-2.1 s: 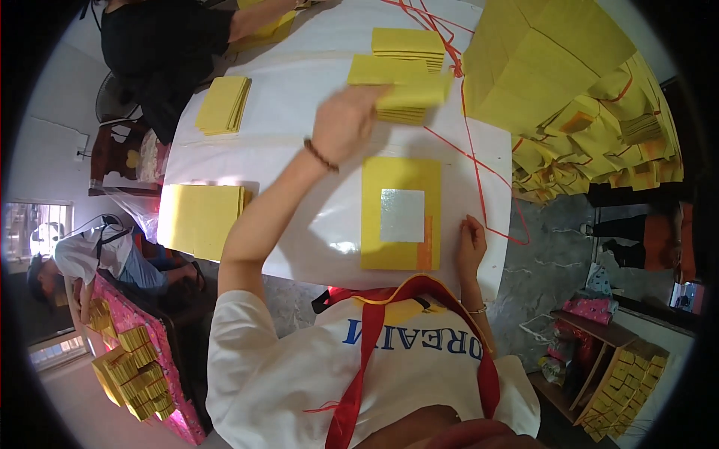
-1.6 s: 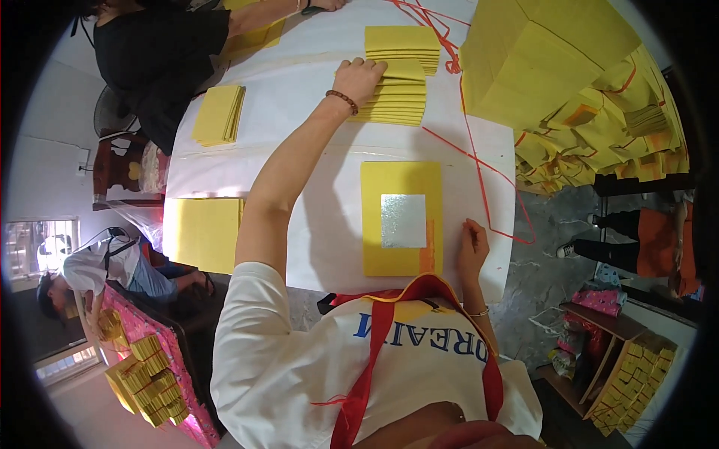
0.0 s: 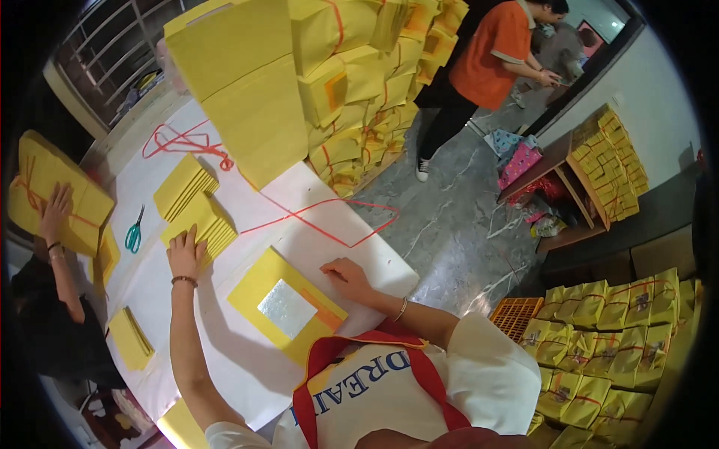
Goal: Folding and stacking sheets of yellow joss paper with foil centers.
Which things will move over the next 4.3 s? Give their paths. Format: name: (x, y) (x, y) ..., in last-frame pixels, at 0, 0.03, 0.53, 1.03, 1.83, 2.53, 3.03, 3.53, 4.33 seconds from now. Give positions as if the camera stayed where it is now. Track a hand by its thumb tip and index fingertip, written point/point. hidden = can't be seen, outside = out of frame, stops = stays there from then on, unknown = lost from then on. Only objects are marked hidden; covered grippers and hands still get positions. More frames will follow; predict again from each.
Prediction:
folded yellow joss paper: (189, 220) (186, 225) (189, 222) (188, 221) (188, 223) (188, 223) (186, 227) (191, 224) (217, 195)
stack of folded yellow joss paper: (204, 229) (204, 229) (204, 229) (204, 229) (204, 229) (204, 229) (204, 229) (203, 230) (229, 202)
left hand: (202, 244)/(192, 227) (200, 246)/(191, 229) (204, 233)/(196, 219) (199, 234)/(192, 221) (214, 240)/(198, 219) (215, 248)/(202, 217) (185, 237)/(181, 229) (195, 236)/(185, 248) (203, 203)/(195, 220)
right hand: (330, 273)/(324, 268) (329, 274)/(323, 268) (337, 266)/(332, 263) (337, 266)/(331, 262) (338, 266)/(332, 262) (336, 266)/(330, 263) (289, 249)/(284, 243) (219, 217)/(220, 206) (252, 184)/(255, 173)

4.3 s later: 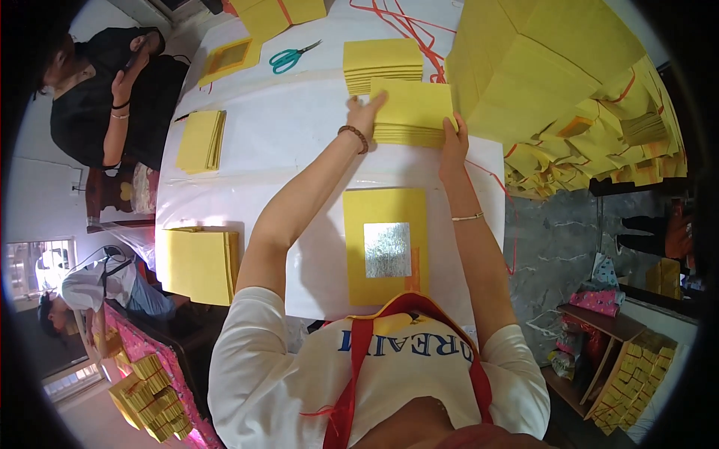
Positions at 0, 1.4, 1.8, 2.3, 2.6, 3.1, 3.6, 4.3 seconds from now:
stack of folded yellow joss paper: (410, 114) (415, 110) (416, 108) (417, 132) stops
left hand: (389, 94)/(359, 98) (382, 96)/(361, 96) (375, 92)/(369, 94) (325, 147)/(332, 143) (334, 249)/(331, 232) (342, 260)/(337, 243) (349, 253)/(335, 233) (384, 296)/(388, 281)
right hand: (445, 121)/(451, 113) (450, 121)/(453, 118) (440, 128)/(459, 133) (452, 207)/(455, 194) (429, 253)/(433, 233) (484, 227)/(496, 213) (433, 241)/(432, 225) (422, 266)/(421, 258)

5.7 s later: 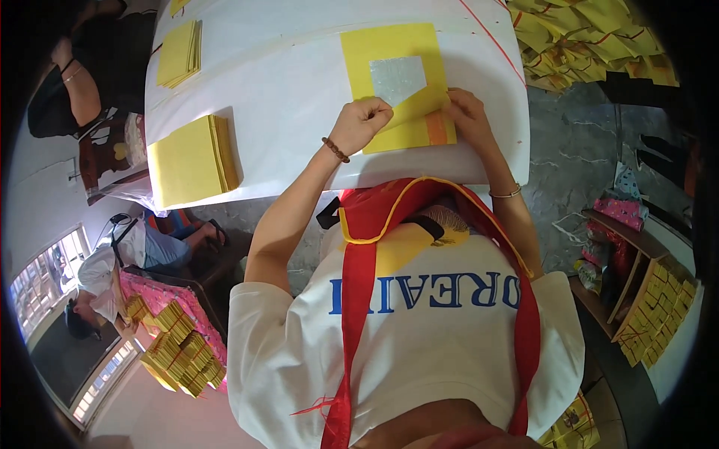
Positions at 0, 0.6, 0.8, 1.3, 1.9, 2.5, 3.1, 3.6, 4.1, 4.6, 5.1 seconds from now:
yellow joss paper with foil center: (399, 86) (400, 86) (399, 85) (399, 110) (396, 98) (397, 96) (391, 91) (396, 96) (394, 94) (392, 65) (312, 25)
left hand: (389, 116)/(388, 118) (366, 127)/(381, 107) (367, 121)/(379, 103) (355, 136)/(376, 127) (370, 107)/(368, 100) (370, 101)/(356, 90) (414, 122)/(414, 92) (387, 106)/(383, 78) (400, 137)/(409, 99) (387, 94)/(397, 71) (325, 41)/(322, 23)
right hand: (443, 105)/(440, 98) (449, 116)/(444, 105) (450, 119)/(443, 108) (453, 141)/(447, 132) (436, 105)/(439, 89) (433, 101)/(437, 87) (411, 107)/(416, 74) (393, 120)/(393, 87) (413, 111)/(409, 72) (470, 83)/(470, 66) (463, 100)/(461, 87)

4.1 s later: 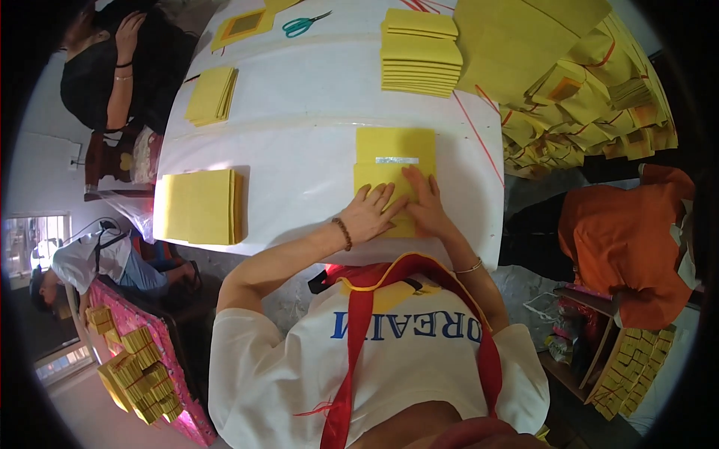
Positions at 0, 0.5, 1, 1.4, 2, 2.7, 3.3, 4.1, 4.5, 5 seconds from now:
yellow joss paper with foil center: (393, 189) (397, 165) (336, 112) stops
left hand: (391, 225)/(404, 194) (387, 188)/(398, 169) (341, 126)/(342, 110) (348, 129)/(341, 107) (342, 121)/(339, 108) (387, 216)/(388, 211) (383, 208)/(384, 209) (384, 214)/(384, 212) (386, 221)/(405, 214) (389, 231)/(401, 216)
right hand: (405, 203)/(407, 169) (457, 182)/(459, 167) (449, 196)/(449, 184) (445, 196)/(445, 185) (442, 191)/(443, 180) (437, 186)/(430, 184) (426, 218)/(427, 189) (429, 212)/(426, 192) (430, 203)/(425, 193) (431, 201)/(426, 190)

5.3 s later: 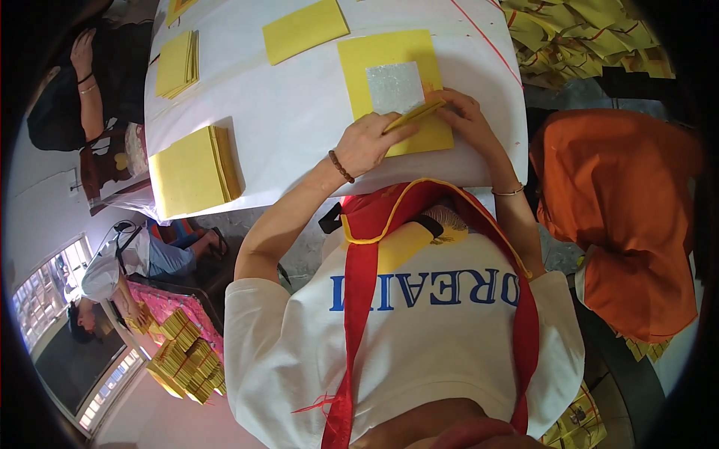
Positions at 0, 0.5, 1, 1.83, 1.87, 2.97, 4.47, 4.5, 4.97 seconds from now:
yellow joss paper with foil center: (395, 90) (396, 89) (395, 88) (400, 121) (401, 122) (390, 100) (395, 107) stops
left hand: (393, 138)/(406, 126) (399, 156)/(407, 133) (392, 132)/(395, 119) (366, 146)/(380, 130) (366, 149)/(380, 133) (362, 108)/(348, 96) (373, 104)/(374, 78) (371, 100)/(372, 77) (389, 126)/(382, 85)
right hand: (439, 110)/(433, 96) (441, 109)/(433, 96) (436, 117)/(435, 96) (447, 135)/(436, 123) (445, 142)/(434, 130) (424, 111)/(428, 91) (382, 117)/(393, 87) (381, 118)/(391, 87) (382, 123)/(386, 88)

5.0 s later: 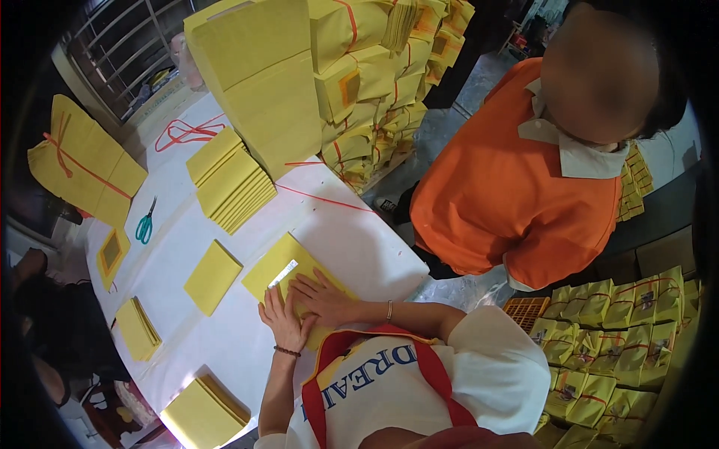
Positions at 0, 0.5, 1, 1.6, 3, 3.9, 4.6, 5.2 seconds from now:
yellow joss paper with foil center: (304, 299) (300, 295) (208, 283) stops
left hand: (312, 314)/(287, 292) (315, 310)/(305, 291) (222, 291)/(209, 270) (223, 290)/(212, 272) (237, 296)/(220, 272) (271, 323)/(255, 316) (276, 322)/(267, 314) (282, 320)/(273, 312)
right hand: (306, 317)/(292, 291) (331, 255)/(324, 238) (345, 250)/(339, 243) (346, 251)/(340, 246) (431, 183)/(411, 172) (349, 229)/(334, 229) (474, 446)/outside outside

